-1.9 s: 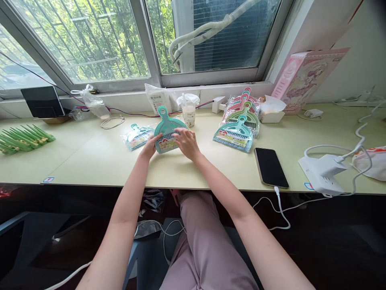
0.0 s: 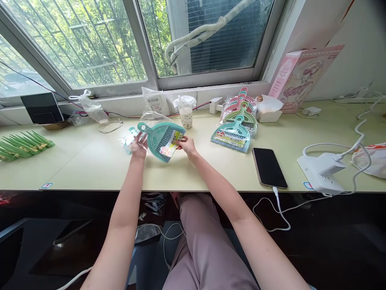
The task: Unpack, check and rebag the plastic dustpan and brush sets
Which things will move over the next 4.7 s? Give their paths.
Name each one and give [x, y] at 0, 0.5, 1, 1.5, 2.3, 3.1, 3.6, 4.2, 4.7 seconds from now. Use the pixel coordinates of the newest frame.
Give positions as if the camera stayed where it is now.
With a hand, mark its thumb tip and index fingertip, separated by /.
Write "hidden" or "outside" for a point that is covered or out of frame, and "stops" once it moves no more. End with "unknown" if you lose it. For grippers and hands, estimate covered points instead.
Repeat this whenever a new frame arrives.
teal plastic dustpan: [162, 139] [174, 129] [167, 134] [167, 137] [174, 141] [172, 150] [173, 146] stops
teal hand brush: [163, 139] [174, 129] [167, 134] [173, 133] [205, 148] [209, 149] [173, 144] stops
colorful paper label: [172, 145] [185, 135] [191, 143] [190, 149] [190, 149] [190, 149] hidden hidden hidden
clear plastic bag: [146, 130] [136, 141] stops
left hand: [134, 133]/[142, 131] [119, 137]/[108, 136] [153, 131]/[158, 136] [169, 141]/[169, 135] [164, 137]/[164, 138] [165, 138]/[162, 143] [165, 136]/[168, 135] [167, 136]/[169, 133] [168, 138]/[169, 136]
right hand: [174, 141]/[177, 139] [183, 133]/[187, 133] [194, 139]/[194, 133] [172, 139]/[173, 131] [201, 139]/[204, 137] [211, 136]/[210, 135] [176, 131]/[177, 132] [176, 133]/[176, 132] [178, 128]/[178, 130]

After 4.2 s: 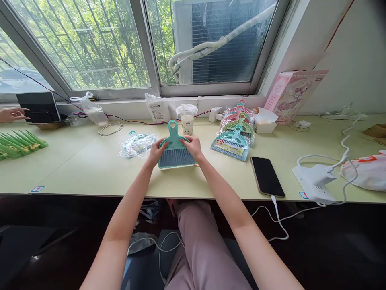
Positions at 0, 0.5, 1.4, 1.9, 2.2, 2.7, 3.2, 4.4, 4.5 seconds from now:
teal plastic dustpan: [176, 151] [176, 149] [169, 140] [175, 142] [174, 140] [176, 145] [177, 147] [172, 140] [174, 138]
teal hand brush: [176, 150] [176, 148] [169, 140] [175, 141] [174, 139] [176, 144] [177, 145] [172, 139] [174, 137]
colorful paper label: hidden hidden [187, 149] [182, 151] [181, 149] [184, 151] [185, 151] [179, 147] [181, 146]
clear plastic bag: [138, 145] [138, 145] [138, 145] [138, 145] [138, 145] [137, 145] [141, 144] [163, 120] [170, 126]
left hand: [170, 142]/[172, 139] [171, 144]/[172, 142] [165, 141]/[164, 136] [174, 149]/[169, 136] [173, 147]/[168, 136] [155, 148]/[154, 148] [148, 143]/[150, 143] [146, 133]/[163, 132] [161, 136]/[167, 134]
right hand: [179, 140]/[178, 138] [181, 135]/[181, 136] [183, 139]/[185, 140] [185, 141]/[191, 138] [179, 144]/[182, 143] [181, 147]/[184, 145] [183, 148]/[184, 146] [178, 145]/[181, 144] [180, 144]/[182, 143]

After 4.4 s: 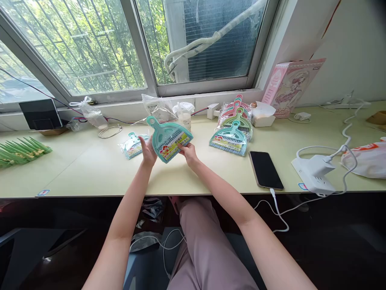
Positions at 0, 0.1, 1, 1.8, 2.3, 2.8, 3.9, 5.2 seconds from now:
teal plastic dustpan: [169, 139] [171, 136] [179, 132] [166, 130] [163, 134] [172, 135] [174, 132] [139, 141]
teal hand brush: [169, 138] [171, 136] [179, 131] [166, 129] [163, 133] [172, 134] [174, 132] [139, 141]
colorful paper label: [174, 145] [175, 144] [181, 139] [170, 137] [165, 140] [175, 142] [176, 140] [144, 146]
clear plastic bag: [158, 119] [165, 125] [179, 131] [166, 131] [163, 135] [172, 136] [174, 133] [140, 142]
left hand: [142, 133]/[160, 131] [158, 135]/[164, 133] [178, 150]/[181, 144] [165, 144]/[164, 141] [158, 146]/[157, 143] [169, 149]/[170, 146] [166, 141]/[164, 143] [139, 148]/[128, 148]
right hand: [175, 144]/[179, 143] [177, 143]/[180, 142] [183, 137]/[185, 136] [182, 133]/[177, 138] [184, 138]/[182, 140] [189, 134]/[188, 136] [187, 134]/[188, 132] [206, 139]/[202, 133]

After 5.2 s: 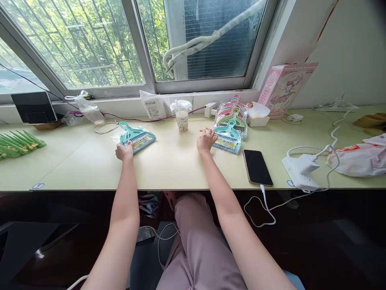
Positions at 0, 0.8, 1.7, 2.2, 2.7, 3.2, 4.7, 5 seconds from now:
colorful paper label: [141, 143] [131, 146] stops
teal plastic dustpan: [227, 137] [216, 131] [165, 135] [162, 134] [168, 137] [170, 135] [170, 140] [164, 134]
teal hand brush: [227, 138] [216, 131] [165, 136] [162, 134] [168, 137] [170, 135] [175, 135] [175, 143]
colorful paper label: [226, 143] [214, 137] [168, 144] [168, 142] [173, 144] [176, 141] [200, 141] [200, 141]
clear plastic bag: [227, 139] [215, 132] [165, 138] [163, 137] [167, 141] [126, 133] [125, 137] [125, 137]
left hand: [135, 145]/[125, 144] [150, 138]/[151, 135] [159, 139]/[160, 135] [153, 137]/[155, 133] [151, 137]/[156, 137] [120, 139]/[115, 138] [170, 147]/[168, 140] [153, 138]/[155, 138]
right hand: [202, 137]/[199, 131] [225, 127]/[233, 121] [167, 152]/[170, 154] [172, 139]/[176, 139] [173, 141]/[179, 137] [177, 139]/[182, 135] [175, 139]/[177, 130] [176, 137]/[176, 128]

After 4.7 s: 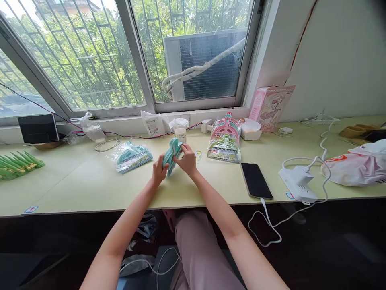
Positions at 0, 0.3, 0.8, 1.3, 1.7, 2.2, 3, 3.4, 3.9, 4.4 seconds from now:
teal plastic dustpan: [170, 156] [164, 151] [163, 165] [162, 166] [162, 165] [162, 163] [155, 152] [170, 159] [171, 162] [166, 154]
teal hand brush: [175, 151] [175, 159] [188, 156] [198, 151] [195, 169] [195, 168] [178, 164] [170, 159] [171, 162] [166, 154]
colorful paper label: [198, 155] [198, 155] [198, 155] [198, 155] [198, 155] [198, 155] [198, 155] [198, 155] [198, 155] [194, 164]
left hand: [170, 162]/[168, 156] [154, 155]/[156, 154] [156, 156]/[153, 159] [154, 162]/[153, 160] [152, 155]/[152, 155] [155, 156]/[153, 158] [146, 149]/[147, 148] [167, 157]/[167, 155] [167, 156]/[166, 159] [160, 155]/[159, 154]
right hand: [175, 155]/[177, 146] [176, 153]/[176, 144] [190, 148]/[193, 145] [199, 137]/[204, 143] [194, 154]/[199, 159] [198, 162]/[197, 160] [179, 153]/[179, 151] [178, 151]/[180, 148] [176, 154]/[175, 152] [192, 152]/[191, 148]

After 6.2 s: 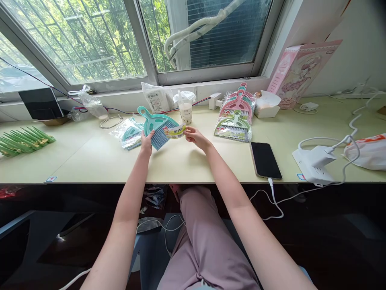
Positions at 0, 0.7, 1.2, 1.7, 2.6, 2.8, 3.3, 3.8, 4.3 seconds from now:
teal plastic dustpan: [158, 128] [168, 127] [170, 128] [175, 129] [177, 136] [176, 135] [177, 136] [177, 133] [174, 127]
teal hand brush: [158, 128] [168, 127] [170, 127] [175, 129] [177, 135] [176, 134] [176, 134] [177, 133] [174, 126]
colorful paper label: [176, 131] [175, 137] [176, 137] [180, 135] [182, 139] [181, 138] [182, 139] [182, 137] [180, 133]
clear plastic bag: [128, 131] [128, 131] [128, 131] [129, 131] [137, 131] [138, 130] [143, 123] [160, 115] [163, 109]
left hand: [154, 129]/[149, 125] [168, 137]/[160, 125] [169, 137]/[163, 126] [145, 131]/[140, 127] [148, 139]/[151, 132] [149, 139]/[149, 129] [152, 137]/[153, 125] [160, 137]/[168, 129] [151, 124]/[147, 119]

